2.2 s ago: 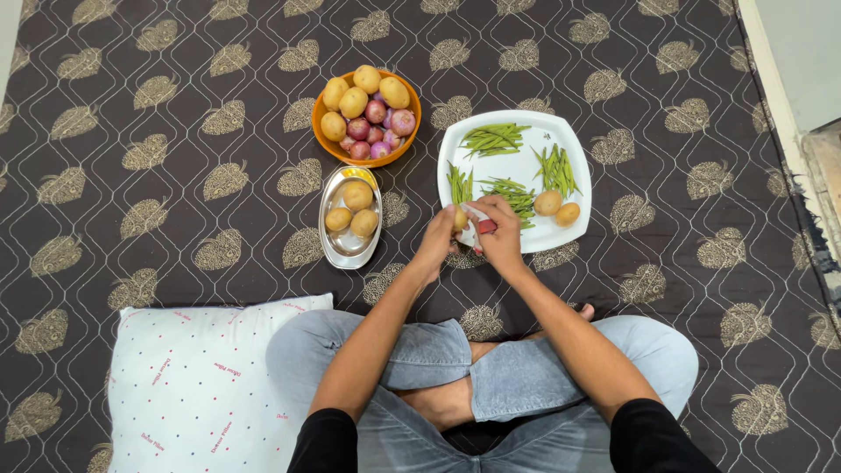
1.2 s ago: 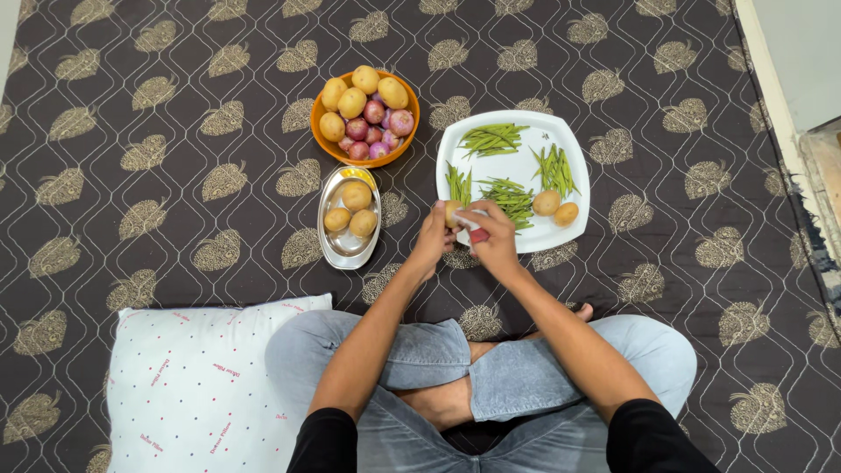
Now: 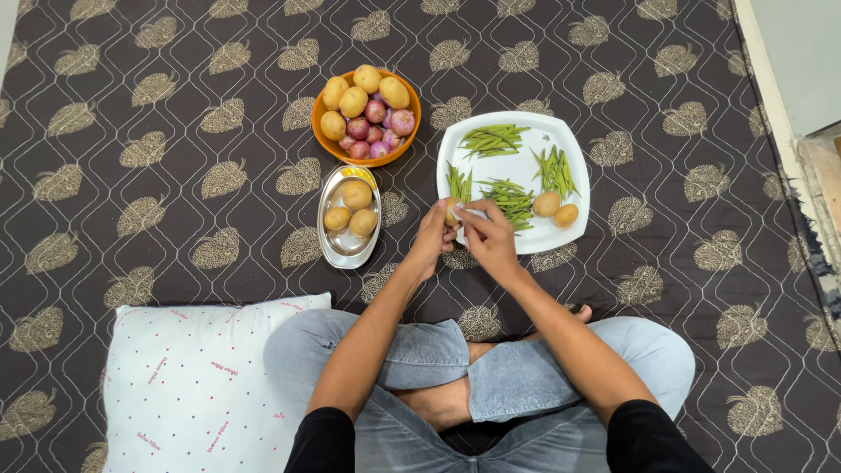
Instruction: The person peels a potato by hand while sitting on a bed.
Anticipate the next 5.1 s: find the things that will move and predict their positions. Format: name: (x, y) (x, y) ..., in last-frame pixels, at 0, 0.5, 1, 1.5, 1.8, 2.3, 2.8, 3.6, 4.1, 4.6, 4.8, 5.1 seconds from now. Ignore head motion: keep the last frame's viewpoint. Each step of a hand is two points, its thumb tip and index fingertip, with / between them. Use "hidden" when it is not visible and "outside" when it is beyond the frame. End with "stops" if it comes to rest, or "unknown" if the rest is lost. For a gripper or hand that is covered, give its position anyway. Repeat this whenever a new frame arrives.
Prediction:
left hand: (441, 201)/(461, 205) (466, 219)/(462, 197) (463, 225)/(449, 200) (464, 227)/(454, 199) (457, 225)/(457, 197) (464, 222)/(458, 196) (463, 226)/(457, 199) (464, 226)/(453, 191) (468, 226)/(454, 189) (467, 233)/(458, 189) (464, 226)/(457, 195) (465, 229)/(460, 199)
right hand: (469, 224)/(457, 210) (481, 209)/(474, 197) (477, 216)/(468, 204) (474, 220)/(463, 206) (470, 217)/(463, 206) (473, 221)/(464, 211) (475, 214)/(470, 201) (471, 222)/(458, 213) (475, 214)/(465, 203) (477, 214)/(468, 203) (470, 220)/(461, 208) (468, 218)/(462, 208)

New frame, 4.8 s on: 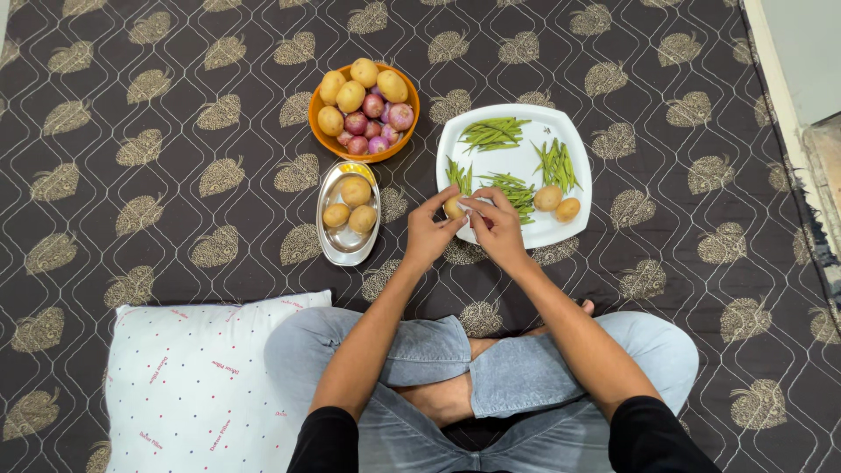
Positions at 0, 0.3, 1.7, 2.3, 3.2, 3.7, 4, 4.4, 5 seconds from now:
left hand: (465, 218)/(458, 187) (466, 221)/(460, 190) (467, 224)/(463, 191) (470, 221)/(457, 187) (468, 222)/(459, 196) (469, 219)/(459, 199) (467, 218)/(456, 203) (460, 207)/(458, 207) (466, 215)/(453, 193)

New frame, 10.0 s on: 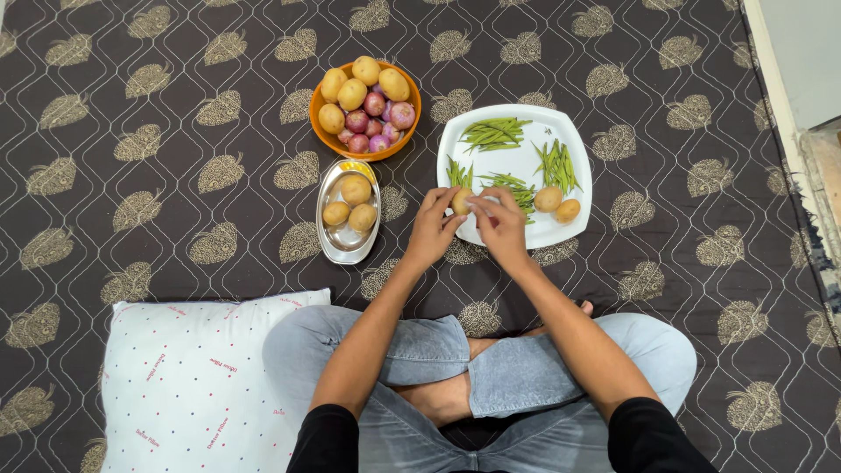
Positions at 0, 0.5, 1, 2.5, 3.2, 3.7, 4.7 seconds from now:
small yellow potato: (463, 201) (463, 200) (464, 204) (465, 224) hidden hidden (549, 228)
oval yellow potato: (363, 217) (363, 217) (363, 217) (363, 217) (363, 217) (391, 217) (449, 216)
red-handled peeling knife: (485, 212) (479, 216) (490, 207) (500, 166) (523, 181) (531, 184) (474, 227)
left hand: (465, 216)/(459, 187) (464, 216)/(458, 187) (466, 219)/(462, 190) (459, 236)/(458, 209) (407, 212)/(396, 193) (365, 222)/(373, 201) (458, 232)/(448, 194)
right hand: (474, 208)/(469, 199) (470, 213)/(462, 205) (479, 201)/(475, 193) (487, 166)/(483, 153) (509, 176)/(506, 170) (518, 182)/(515, 177) (468, 228)/(459, 218)

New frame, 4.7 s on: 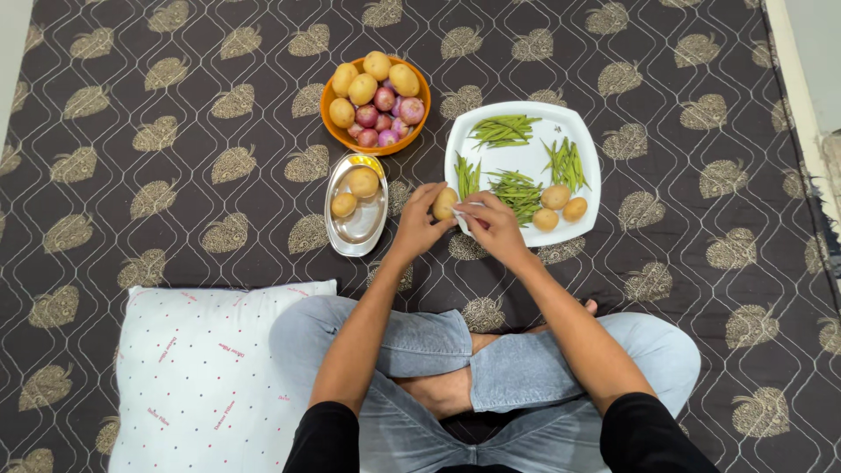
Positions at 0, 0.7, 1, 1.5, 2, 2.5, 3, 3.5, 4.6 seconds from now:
oval yellow potato: (445, 204) (445, 217) (457, 216) (455, 216) (454, 205) (436, 190) (438, 197) stops
red-handled peeling knife: (472, 215) (479, 215) (484, 207) (482, 209) (477, 207) (482, 198) (484, 205) stops
right hand: (465, 217)/(456, 206) (477, 215)/(466, 205) (478, 205)/(470, 196) (478, 213)/(468, 203) (472, 210)/(461, 203) (474, 195)/(466, 184) (475, 203)/(468, 194) (473, 211)/(462, 201) (474, 207)/(470, 195)

